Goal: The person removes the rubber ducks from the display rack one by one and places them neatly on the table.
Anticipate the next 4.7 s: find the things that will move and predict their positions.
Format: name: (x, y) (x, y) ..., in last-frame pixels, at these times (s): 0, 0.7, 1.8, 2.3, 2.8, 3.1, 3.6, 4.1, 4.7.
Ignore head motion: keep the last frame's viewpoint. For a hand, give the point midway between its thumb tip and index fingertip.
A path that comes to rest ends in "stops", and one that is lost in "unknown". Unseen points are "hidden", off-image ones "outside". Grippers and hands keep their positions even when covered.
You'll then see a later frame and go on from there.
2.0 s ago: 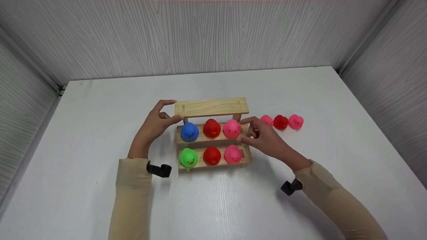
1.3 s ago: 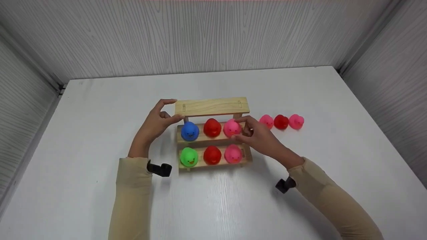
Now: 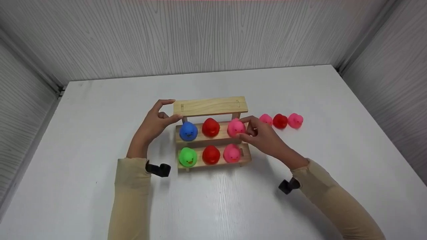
pink rubber duck: (236, 128) (253, 124) (272, 124) (272, 130) (271, 133) (270, 135) stops
right hand: (235, 127) (252, 124) (271, 124) (271, 129) (270, 133) (271, 134) (270, 136) (270, 136) (270, 132)

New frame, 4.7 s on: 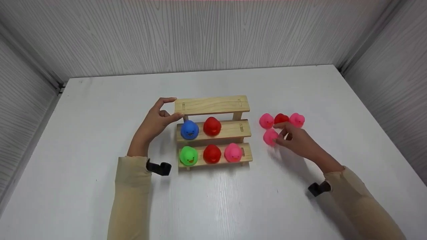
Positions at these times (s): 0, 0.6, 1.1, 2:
right hand: (271, 132) (268, 128) (258, 126) (240, 122)

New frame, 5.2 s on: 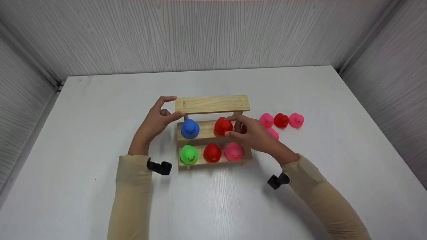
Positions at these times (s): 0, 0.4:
red rubber duck: (223, 127) (233, 125)
right hand: (223, 126) (233, 124)

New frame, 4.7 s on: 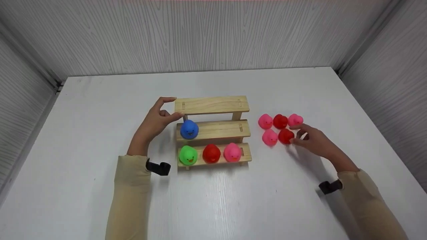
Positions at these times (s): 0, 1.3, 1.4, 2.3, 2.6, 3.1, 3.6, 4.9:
blue rubber duck: (189, 130) (189, 130) (189, 130) (189, 130) (189, 130) (190, 130) (189, 130) (227, 126)
right hand: (287, 133) (248, 119) (243, 119) (201, 125) (192, 126) (187, 127) (188, 128) (227, 123)

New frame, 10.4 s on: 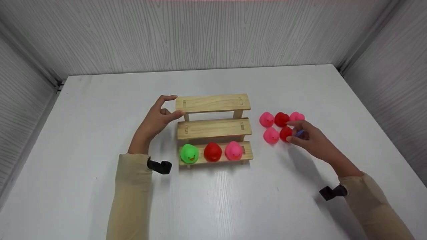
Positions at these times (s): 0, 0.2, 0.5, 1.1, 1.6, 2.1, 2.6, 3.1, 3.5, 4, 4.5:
pink rubber duck: (234, 151) (234, 151) (234, 151) (234, 151) (234, 151) (234, 151) (233, 151) (233, 151) (238, 149) (253, 148) (270, 145)
right hand: (284, 129) (278, 129) (267, 132) (246, 143) (237, 147) (233, 149) (232, 150) (233, 151) (237, 149) (254, 148) (270, 145)

